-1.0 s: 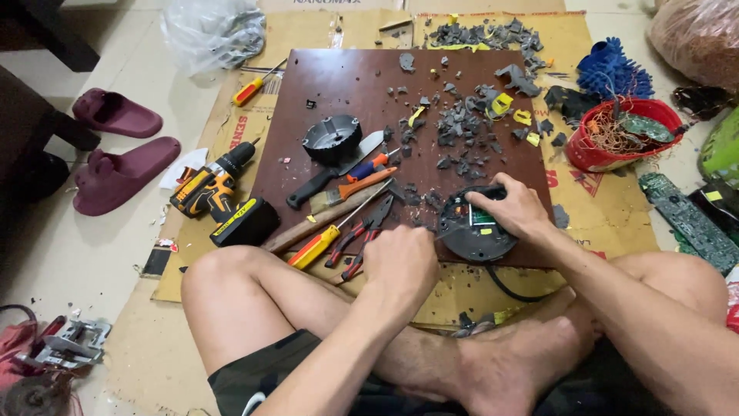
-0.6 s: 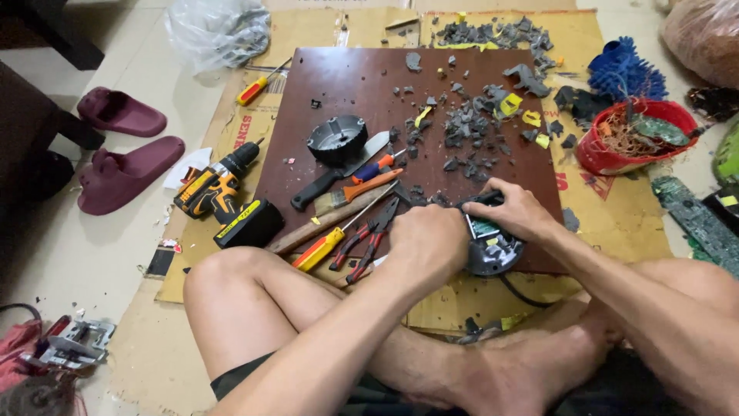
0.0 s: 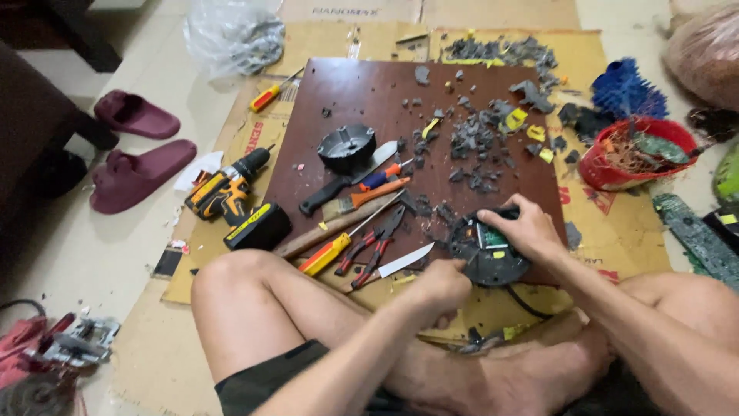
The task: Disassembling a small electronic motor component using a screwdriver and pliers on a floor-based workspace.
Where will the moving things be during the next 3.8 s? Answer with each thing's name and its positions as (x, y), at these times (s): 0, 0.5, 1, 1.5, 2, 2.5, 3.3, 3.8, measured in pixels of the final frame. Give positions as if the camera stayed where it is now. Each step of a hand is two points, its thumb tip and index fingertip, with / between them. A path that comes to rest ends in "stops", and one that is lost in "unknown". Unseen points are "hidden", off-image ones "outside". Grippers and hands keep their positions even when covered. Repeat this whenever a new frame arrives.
round black motor housing with cable: (490, 250) (490, 246) (490, 246) (490, 257) (491, 260) (500, 275) (507, 264) (510, 239)
blue-handled long screwdriver: (462, 268) (464, 257) (458, 248) (453, 268) (455, 267) (474, 235) (498, 222) (443, 242)
left hand: (459, 286)/(465, 270) (460, 286)/(466, 262) (447, 264)/(453, 261) (442, 285)/(447, 287) (455, 280)/(455, 293) (487, 253)/(483, 259) (505, 248)/(490, 250) (470, 230)/(466, 231)
right hand: (475, 218)/(495, 217) (485, 215)/(506, 217) (507, 197)/(511, 218) (483, 235)/(509, 228) (493, 240)/(516, 228) (499, 249)/(518, 238) (501, 246)/(520, 239) (534, 227)/(560, 232)

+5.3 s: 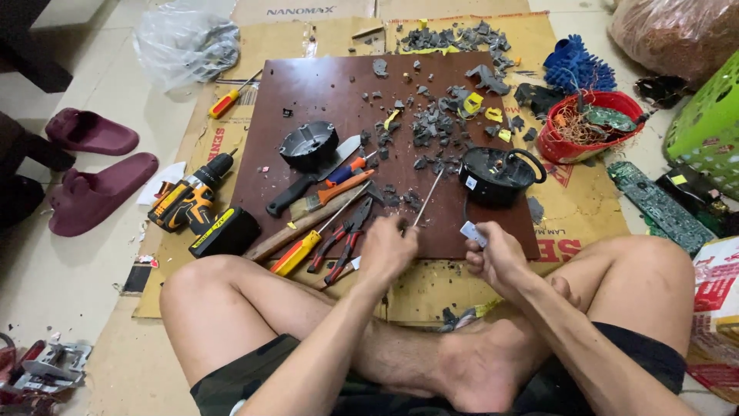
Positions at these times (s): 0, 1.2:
blue-handled long screwdriver: (415, 224) (440, 257)
red and black pliers: (345, 237) (422, 259)
left hand: (415, 233)/(407, 229) (410, 272)/(403, 265)

